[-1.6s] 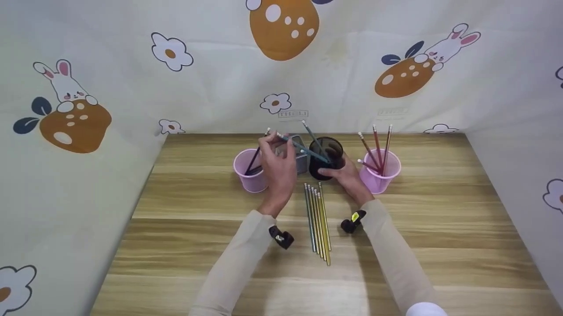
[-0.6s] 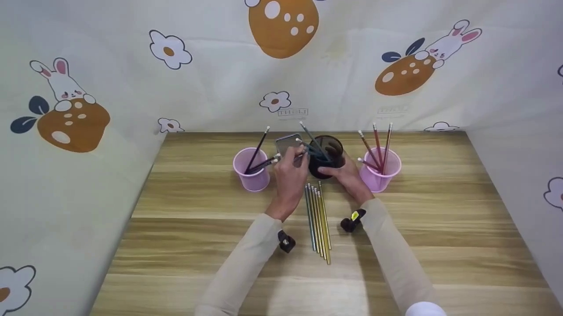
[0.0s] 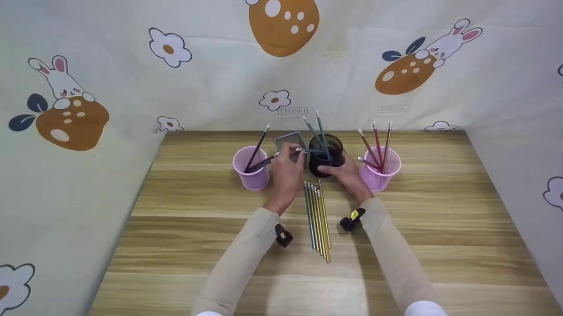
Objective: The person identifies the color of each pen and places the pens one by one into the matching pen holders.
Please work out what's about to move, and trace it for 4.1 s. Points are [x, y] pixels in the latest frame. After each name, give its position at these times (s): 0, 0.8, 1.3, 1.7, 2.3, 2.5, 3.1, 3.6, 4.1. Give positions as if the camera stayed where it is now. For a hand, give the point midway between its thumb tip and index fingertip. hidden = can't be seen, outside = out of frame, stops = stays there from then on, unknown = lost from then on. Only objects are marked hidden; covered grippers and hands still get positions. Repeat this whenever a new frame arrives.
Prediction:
teal pencil: [310, 217] [310, 217] [310, 217] [309, 216] [303, 222] [300, 222] [310, 207] [308, 164] [302, 152]
left hand: [299, 152] [299, 172] [297, 190] [300, 195] [294, 193] [294, 192] [306, 176] [294, 147] [282, 136]

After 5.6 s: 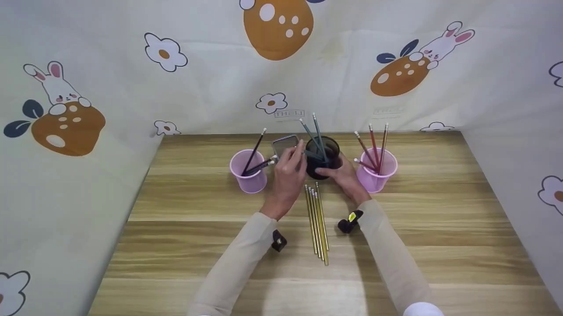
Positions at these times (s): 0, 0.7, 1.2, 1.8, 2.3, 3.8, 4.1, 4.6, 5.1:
gray square mesh pen holder: [286, 147] [286, 147] [286, 147] [286, 158] [286, 156] [285, 160] stops
yellow pencil: [323, 218] [323, 218] [323, 218] [323, 218] [323, 218] [323, 214] [327, 205] [322, 163] [315, 144]
left hand: [301, 150] [295, 156] [282, 176] [284, 168] [283, 160] stops
right hand: [317, 161] [317, 162] [318, 163] [330, 182] [317, 201] [312, 192] [315, 179] [323, 144] [328, 124]

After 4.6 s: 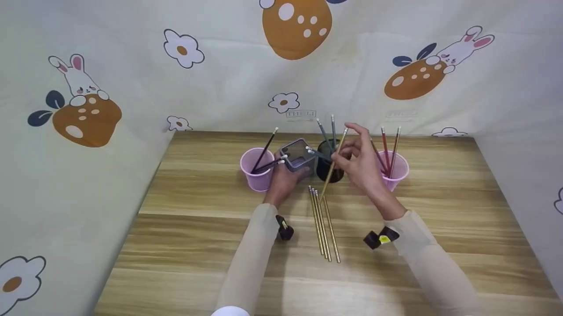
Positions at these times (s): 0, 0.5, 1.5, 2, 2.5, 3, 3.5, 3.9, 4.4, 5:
yellow pencil: [333, 164] [327, 145] [314, 142] [310, 151] [309, 151] [312, 155] stops
right hand: [335, 144] [341, 125] [330, 128] [320, 139] [321, 139] [325, 149] [326, 174] [323, 191] [323, 202] [326, 188]

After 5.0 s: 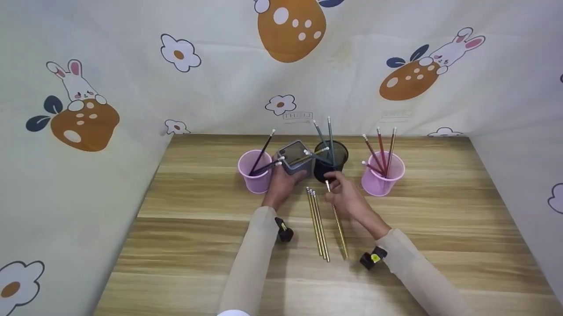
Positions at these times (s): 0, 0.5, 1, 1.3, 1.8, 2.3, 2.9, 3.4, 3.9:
yellow pencil: [337, 219] [333, 193] [322, 172] [320, 149] [317, 137] [313, 148] [308, 151] stops
right hand: [324, 189] [330, 163] [331, 144] [340, 128] [339, 123] [326, 132] [319, 138] [322, 146] [319, 168]

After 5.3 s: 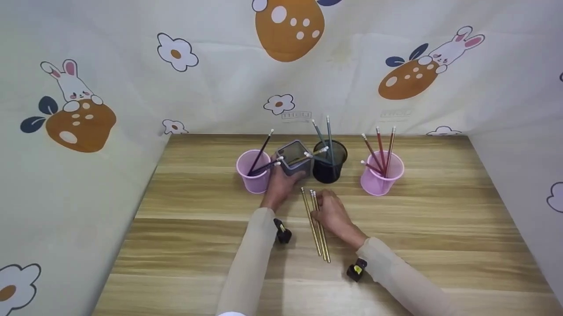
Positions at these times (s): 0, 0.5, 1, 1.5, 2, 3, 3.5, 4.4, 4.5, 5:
yellow pencil: [322, 227] [323, 230] [325, 233] [327, 234] [327, 211] [316, 153] [317, 141] [310, 151] stops
right hand: [312, 207] [314, 209] [316, 210] [316, 206] [321, 181] [334, 133] [334, 124] [319, 135] [319, 135] [324, 139]

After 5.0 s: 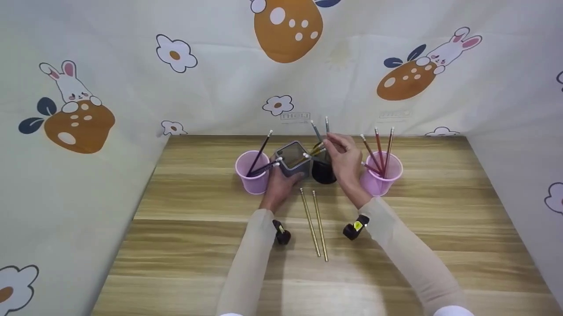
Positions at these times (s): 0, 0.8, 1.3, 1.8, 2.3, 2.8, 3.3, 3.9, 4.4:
yellow pencil: [320, 226] [320, 226] [320, 226] [326, 220] [324, 197] [318, 170] [317, 139] [311, 145] [308, 150]
right hand: [322, 140] [312, 186] [311, 204] [312, 194] [315, 169] [326, 148] [337, 124] [325, 132] [318, 137]

